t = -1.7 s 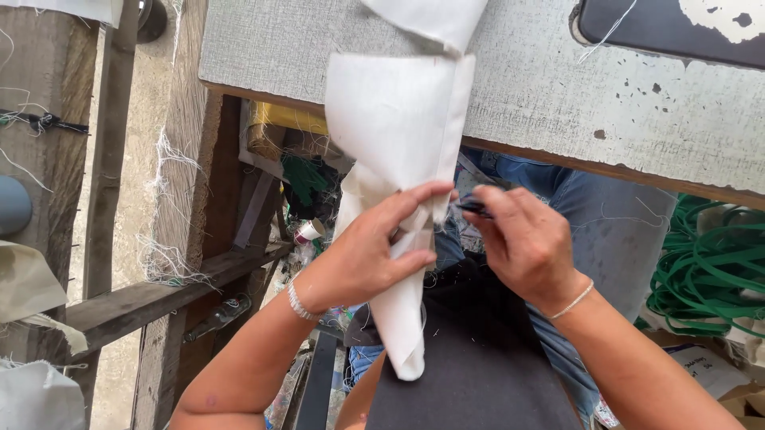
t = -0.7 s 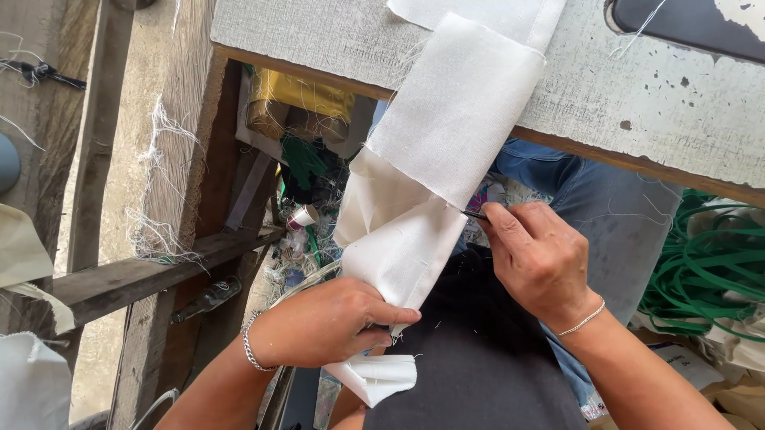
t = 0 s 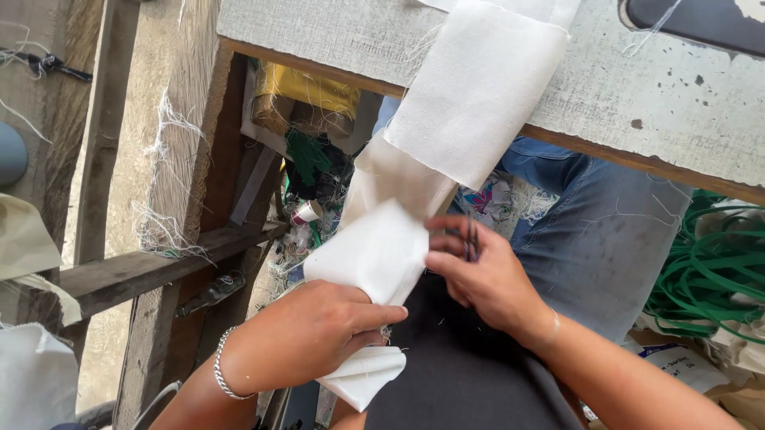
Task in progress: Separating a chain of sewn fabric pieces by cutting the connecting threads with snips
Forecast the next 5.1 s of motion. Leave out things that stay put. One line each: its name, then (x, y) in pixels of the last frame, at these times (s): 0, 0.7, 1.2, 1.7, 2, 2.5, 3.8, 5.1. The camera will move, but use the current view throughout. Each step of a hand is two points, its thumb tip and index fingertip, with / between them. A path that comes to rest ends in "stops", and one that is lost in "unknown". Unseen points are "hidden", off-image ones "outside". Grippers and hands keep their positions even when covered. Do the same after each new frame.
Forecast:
dark thread snips: (471, 240) (461, 187) (458, 191) (440, 197) (428, 201) (454, 184) (428, 230) (467, 225)
white hemmed fabric piece: (365, 374) (351, 295) (343, 285) (354, 284) (342, 289) (347, 286) (400, 222) (405, 209)
white hemmed fabric piece: (373, 253) (389, 193) (399, 202) (400, 199) (377, 204) (384, 200) hidden hidden
stack of cream fabric pieces: (394, 182) (394, 182) (394, 182) (394, 182) (394, 182) (394, 182) (394, 182) (416, 212)
left hand: (378, 341)/(403, 321) (377, 229)/(349, 195) (384, 252)/(374, 169) (372, 242)/(376, 193) (355, 222)/(347, 183) (354, 215)/(346, 206) (459, 156)/(430, 153) (389, 206)/(382, 178)
right hand: (431, 254)/(424, 233) (444, 177)/(438, 169) (444, 183)/(453, 200) (437, 173)/(447, 186) (412, 206)/(418, 183) (434, 178)/(452, 177) (413, 233)/(417, 232) (442, 214)/(457, 212)

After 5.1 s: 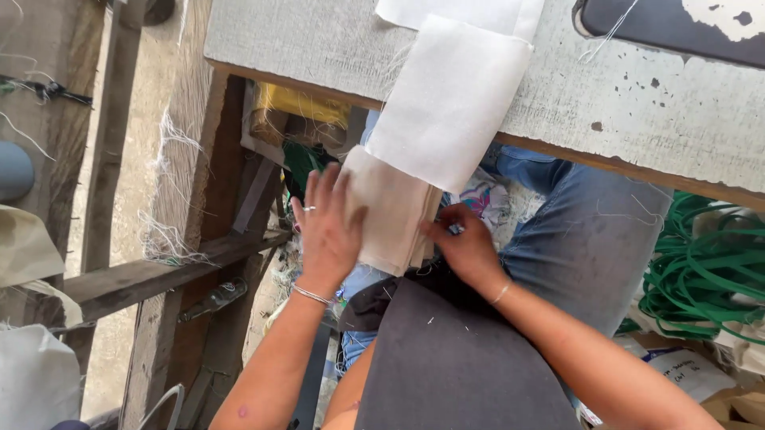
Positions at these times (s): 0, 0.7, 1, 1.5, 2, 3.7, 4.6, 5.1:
dark thread snips: (452, 227) (458, 212) (453, 198) (451, 178) hidden hidden (429, 233) (485, 183)
white hemmed fabric piece: (451, 103) (451, 103) (451, 103) (451, 103) (451, 103) (390, 112) (386, 288) (400, 308)
white hemmed fabric piece: (466, 12) (466, 12) (466, 12) (466, 12) (466, 12) outside (417, 132) (407, 208)
white hemmed fabric piece: hidden hidden hidden hidden hidden outside (454, 25) (443, 73)
stack of cream fabric pieces: (391, 215) (382, 201) (382, 200) (383, 188) (382, 202) (312, 183) stops
left hand: (373, 210)/(366, 184) (352, 216)/(337, 187) (361, 231)/(344, 190) (337, 208)/(340, 188) (340, 218)/(348, 205) (408, 196)/(391, 205) (423, 256)/(424, 188) (404, 315)/(422, 253)
right hand: (426, 217)/(442, 214) (425, 204)/(452, 203) (425, 189)/(444, 190) (421, 184)/(439, 161) (421, 190)/(445, 143) (401, 261)/(412, 277) (446, 237)/(434, 226) (490, 193)/(499, 177)

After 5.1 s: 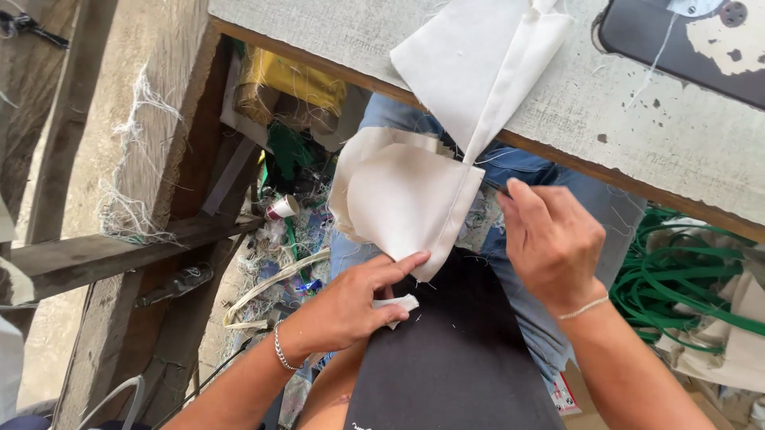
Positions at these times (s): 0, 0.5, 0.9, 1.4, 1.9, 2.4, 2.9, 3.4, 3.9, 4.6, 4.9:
dark thread snips: (498, 186) (485, 189) (472, 205) (472, 218) (440, 201) (383, 263) (376, 275) (349, 277) (434, 224) (481, 196) (462, 230)
white hemmed fabric piece: (397, 307) (386, 310) (382, 317) (349, 308) (355, 289) (343, 236) (332, 254) (310, 275) (393, 208) (406, 182) (406, 182)
white hemmed fabric piece: (412, 205) (407, 217) (404, 232) (371, 226) (375, 192) (378, 183) (378, 183) (378, 183) hidden hidden hidden
white hemmed fabric piece: (480, 69) (469, 103) (469, 103) (469, 103) (469, 103) (469, 103) (469, 103) (469, 103) (469, 103) (469, 103) outside
left hand: (403, 314)/(424, 252) (397, 319)/(420, 264) (391, 325)/(416, 279) (364, 320)/(388, 272) (367, 289)/(381, 226) (354, 245)/(335, 238) (338, 241)/(317, 242) (333, 251)/(314, 242) (443, 171)/(415, 146) (446, 174)/(431, 179) (559, 64)/outside
right hand: (503, 197)/(513, 182) (498, 186)/(493, 189) (484, 204)/(479, 207) (462, 226)/(472, 211) (421, 202)/(431, 204) (340, 267)/(353, 235) (361, 244)/(360, 234) (338, 274)/(329, 262) (418, 223)/(421, 208) (459, 185)/(465, 170) (449, 216)/(445, 223)

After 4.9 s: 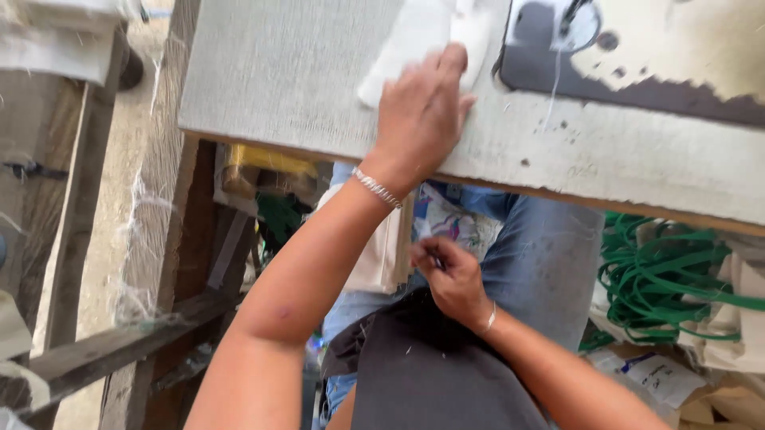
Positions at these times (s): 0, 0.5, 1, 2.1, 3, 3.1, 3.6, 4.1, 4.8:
dark thread snips: (435, 259) (452, 262) (477, 295) (472, 254) (451, 276) (456, 283) hidden hidden (411, 232)
white hemmed fabric piece: (412, 57) (406, 285) (409, 325) (372, 368) (359, 357) (358, 361) hidden hidden (322, 333)
white hemmed fabric piece: hidden (425, 168) (427, 176) (398, 274) (357, 283) (346, 288) (343, 246) (335, 251) (351, 242)
white hemmed fabric piece: hidden (478, 62) (468, 92) (422, 138) (442, 122) (442, 122) (494, 163) (534, 195) (533, 194)
left hand: (477, 102)/(445, 57) (430, 356)/(441, 330) (437, 281)/(433, 264) (350, 351)/(389, 318) (363, 366)/(363, 299) (361, 360)/(359, 296) (354, 309)/(367, 259) (346, 316)/(353, 257) (321, 335)/(331, 278)
right hand: (420, 248)/(419, 255) (421, 271)/(424, 270) (452, 297)/(446, 281) (467, 252)/(475, 239) (418, 271)/(441, 281) (439, 241)/(434, 245) (414, 70)/(440, 26) (497, 264)/(491, 245) (390, 238)/(405, 238)

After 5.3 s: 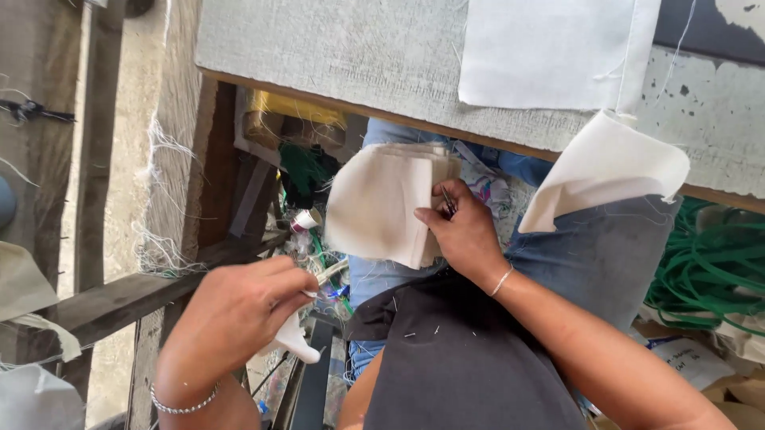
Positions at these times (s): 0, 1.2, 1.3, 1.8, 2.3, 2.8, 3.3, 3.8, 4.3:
dark thread snips: (448, 202) (613, 224) (601, 245) (440, 356) (540, 245) (536, 250) (557, 239) (539, 268) (541, 279)
white hemmed fabric piece: (293, 334) (385, 208) stops
white hemmed fabric piece: (604, 170) (584, 172) (588, 173) (475, 266) (470, 288) (471, 301) (452, 362) (445, 379) (441, 389)
white hemmed fabric piece: (556, 54) (556, 54) (556, 54) (496, 68) (478, 136) (468, 154) (452, 272) (451, 295) (446, 301)
white hemmed fabric piece: hidden hidden hidden outside (614, 25) (620, 38) (604, 141) (572, 169) (572, 169)
white hemmed fabric piece: hidden hidden hidden hidden hidden hidden (629, 49) (597, 62) (597, 62)
left hand: (313, 296)/(307, 295) (506, 215)/(510, 191) (543, 225)/(539, 183) (546, 203)/(519, 172) (508, 262)/(533, 212) (498, 289)/(526, 216) (450, 365)/(480, 336) (449, 380)/(477, 368) (446, 383)/(473, 370)
right hand: (419, 211)/(432, 203) (624, 230)/(600, 188) (571, 224)/(579, 228) (451, 331)/(439, 311) (550, 247)/(554, 238) (556, 253)/(542, 241) (562, 234)/(568, 230) (549, 264)/(551, 267) (558, 275)/(558, 282)

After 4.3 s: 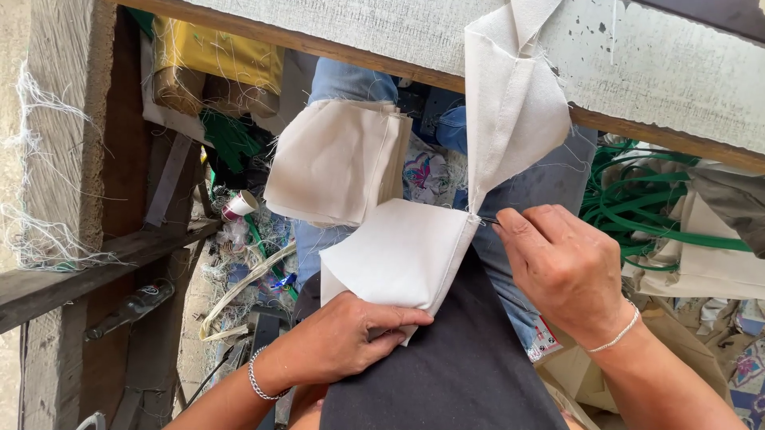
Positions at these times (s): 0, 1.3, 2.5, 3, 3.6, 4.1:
dark thread snips: (490, 221) (389, 180) (382, 196) (437, 189) (482, 264) (508, 216)
white hemmed fabric piece: (404, 334) (332, 268) (340, 175) (351, 139) stops
white hemmed fabric piece: (400, 254) (310, 174) hidden hidden hidden hidden
white hemmed fabric piece: (512, 113) (512, 113) (512, 113) (472, 83) (469, 180) (495, 261)
white hemmed fabric piece: (533, 19) (533, 19) (533, 19) (533, 19) (511, 0) (497, 82)
left hand: (406, 336)/(431, 320) (337, 262)/(355, 217) (392, 135)/(392, 126) (380, 127)/(399, 108) (471, 166)/(481, 137) (466, 248)/(506, 176)
right hand: (505, 215)/(505, 222) (365, 179)/(371, 185) (362, 197)/(371, 211) (400, 195)/(406, 200) (455, 278)/(447, 253) (511, 216)/(520, 208)

